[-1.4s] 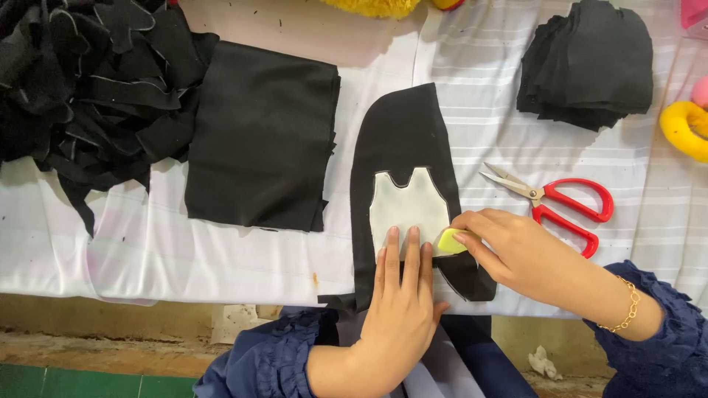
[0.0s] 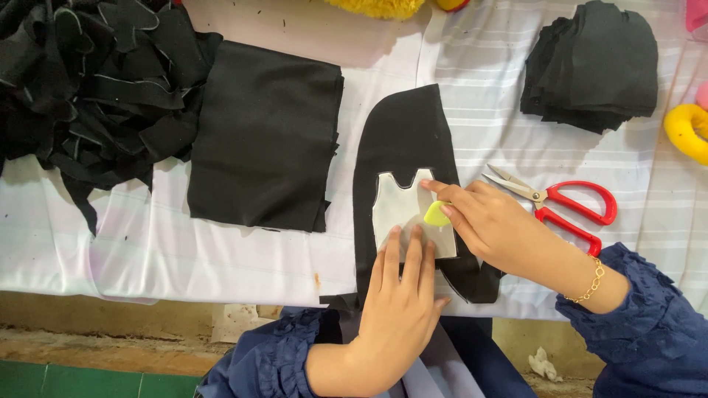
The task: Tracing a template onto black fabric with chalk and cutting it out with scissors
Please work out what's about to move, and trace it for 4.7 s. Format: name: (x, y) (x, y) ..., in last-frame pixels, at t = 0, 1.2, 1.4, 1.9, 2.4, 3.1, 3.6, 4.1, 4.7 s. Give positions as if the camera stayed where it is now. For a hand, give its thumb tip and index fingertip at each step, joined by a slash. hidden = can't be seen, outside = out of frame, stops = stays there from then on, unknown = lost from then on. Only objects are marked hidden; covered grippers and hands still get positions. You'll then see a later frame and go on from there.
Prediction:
yellow tailor's chalk: (437, 213) hidden hidden (371, 204) (446, 183) (480, 151) (391, 236) (386, 253) (387, 264)
white vest-shaped template: (412, 216) (412, 216) (412, 216) (412, 216) (441, 219) (443, 185) (435, 138) stops
left hand: (446, 296)/(429, 244) (460, 291)/(433, 261) (461, 291)/(433, 249) (461, 291)/(430, 242) (466, 300)/(464, 247) (434, 314)/(437, 295) (384, 284)/(367, 235) stops
right hand: (449, 213)/(424, 186) (396, 242)/(391, 250) (395, 205)/(394, 221) (411, 174)/(374, 197) (443, 180)/(441, 191) (473, 148)/(473, 160) (400, 242)/(391, 239) (392, 255)/(385, 258) (391, 267)/(388, 268)

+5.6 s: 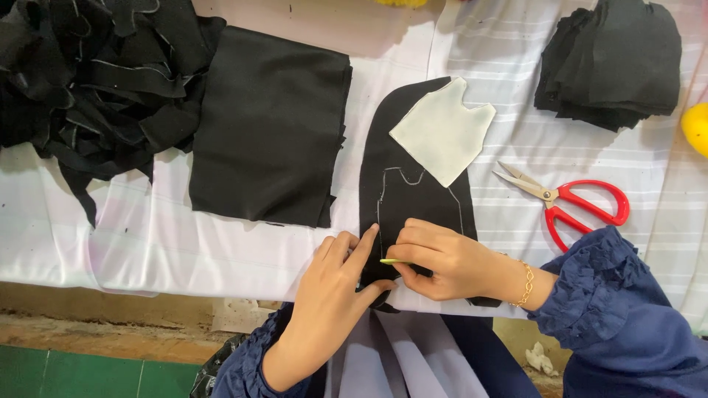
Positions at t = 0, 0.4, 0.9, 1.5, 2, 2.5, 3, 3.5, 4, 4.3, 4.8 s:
yellow tailor's chalk: (391, 261) (386, 264) (457, 148) (453, 128) stops
chalk-marked black fabric piece: (415, 193) (415, 193) (415, 193) (435, 216) (507, 226) (637, 174) (486, 161) (475, 178) (445, 157) (467, 179) (458, 168)
red-handled scissors: (560, 201) (560, 201) (560, 201) (563, 205) (588, 189) (662, 145) (627, 151) (569, 168) (555, 177) (578, 170) (551, 177)
left hand: (386, 280)/(373, 228) (385, 280)/(373, 229) (386, 246)/(355, 216) (379, 225)/(363, 221) (433, 192)/(487, 186) (541, 172)/(609, 104) (436, 161)/(436, 87) (449, 203)/(451, 100) (411, 133)/(354, 41) (457, 190)/(423, 102) (418, 160)/(441, 158)
right hand: (395, 261)/(389, 258) (390, 266)/(380, 259) (454, 151)/(453, 146) (596, 230)/(570, 186) (584, 229)/(575, 171) (556, 150)/(524, 117) (515, 155)/(557, 115) (484, 174)/(507, 145) (466, 189)/(486, 150) (480, 181)/(499, 139) (454, 189)/(477, 153)

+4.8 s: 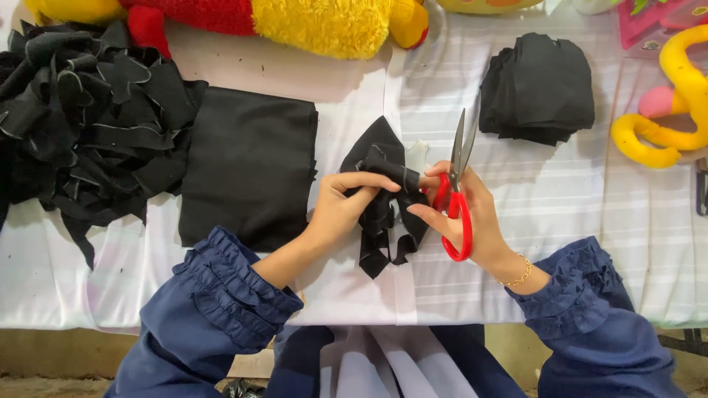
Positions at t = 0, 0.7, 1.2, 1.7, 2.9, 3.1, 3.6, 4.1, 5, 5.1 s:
chalk-marked black fabric piece: (389, 188) (394, 194) (386, 182) (363, 173) (365, 175) (375, 180) (360, 169) (361, 169) (366, 172) (365, 172)
red-handled scissors: (456, 188) (456, 188) (476, 184) (424, 228) stops
left hand: (379, 185)/(397, 182) (403, 195)/(414, 181) (394, 187)/(395, 159) (378, 174)/(367, 137) (389, 188)/(375, 134) (399, 198)/(384, 142) (374, 176)/(368, 143) (378, 172)/(382, 158) (385, 185)/(389, 144) (385, 184)/(386, 146)
right hand: (415, 208)/(430, 175) (427, 203)/(435, 177) (450, 190)/(451, 171) (438, 229)/(393, 246) (425, 254)/(389, 241) (428, 244)/(396, 237) (430, 236)/(398, 242) (436, 250)/(395, 244) (422, 252)/(396, 244) (418, 253)/(394, 247)

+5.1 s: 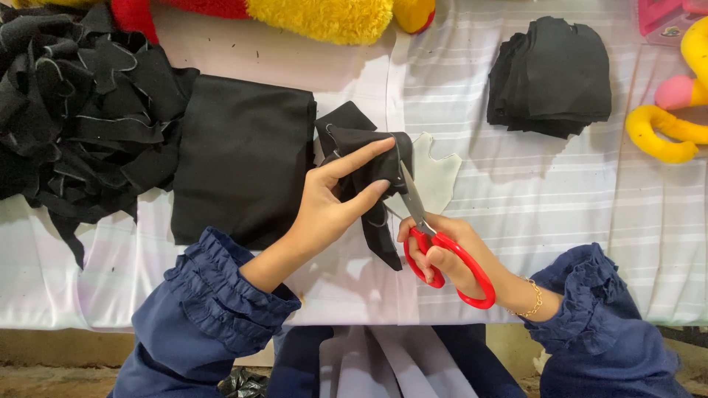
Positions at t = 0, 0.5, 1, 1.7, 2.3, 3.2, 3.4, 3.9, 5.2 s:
chalk-marked black fabric piece: (367, 168) (368, 168) (368, 168) (369, 169) (379, 181) (376, 178) (375, 175) (388, 190) (366, 181)
left hand: (388, 181)/(390, 140) (395, 186)/(387, 132) (396, 188)/(385, 131) (396, 190)/(383, 130) (406, 200)/(398, 141) (400, 201)/(384, 132) (401, 200)/(380, 124) (416, 226)/(404, 152) (387, 181)/(383, 145)
right hand: (423, 254)/(396, 246) (422, 256)/(398, 251) (422, 239)/(405, 257) (422, 231)/(407, 254) (443, 250)/(402, 248) (428, 228)/(415, 258) (439, 253)/(398, 251) (448, 243)/(417, 262) (437, 252)/(398, 251)

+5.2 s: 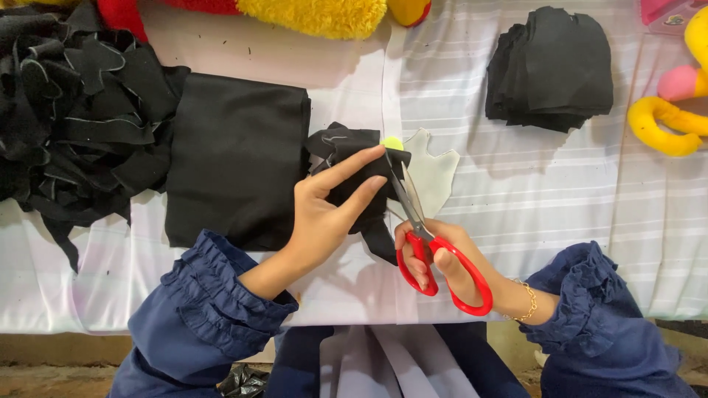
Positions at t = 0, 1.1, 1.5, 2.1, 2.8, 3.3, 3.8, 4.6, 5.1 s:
chalk-marked black fabric piece: (361, 180) (377, 183) (374, 178) (374, 179) (371, 176) (373, 176) (386, 193) (380, 186) (373, 192)
red-handled scissors: (424, 235) (426, 233) (428, 232) (429, 230) (428, 230) (427, 231) (433, 230) (433, 228) (441, 235)
left hand: (383, 180)/(378, 143) (400, 203)/(392, 148) (397, 204)/(377, 137) (389, 191)/(373, 134) (383, 193)/(365, 134) (384, 193)/(363, 134) (406, 214)/(393, 153) (395, 203)/(380, 151) (393, 203)/(400, 155)
right hand: (434, 252)/(395, 250) (424, 249)/(403, 253) (424, 241)/(411, 256) (428, 238)/(408, 251) (422, 238)/(411, 254) (429, 239)/(407, 260) (438, 244)/(418, 263) (436, 232)/(423, 263) (436, 259)/(417, 257)

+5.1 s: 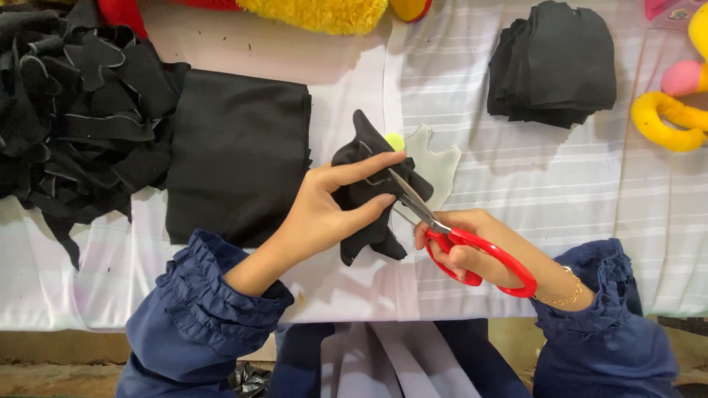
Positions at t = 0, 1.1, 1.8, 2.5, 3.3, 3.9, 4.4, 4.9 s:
chalk-marked black fabric piece: (374, 188) (370, 196) (378, 215) (377, 209) (373, 190) stops
red-handled scissors: (442, 232) (450, 241) (457, 256) (455, 246) (441, 235) stops
left hand: (394, 200)/(401, 151) (392, 216)/(408, 174) (391, 247)/(423, 209) (395, 240)/(417, 186) (400, 211)/(401, 149) (375, 185)/(390, 142) (375, 185)/(391, 143) (392, 205)/(394, 150)
right hand: (438, 255)/(418, 254) (461, 282)/(455, 272) (453, 288)/(444, 279) (446, 272)/(445, 275) (434, 242)/(432, 262) (437, 266)/(423, 263) (433, 257)/(431, 255) (423, 268)/(433, 257)

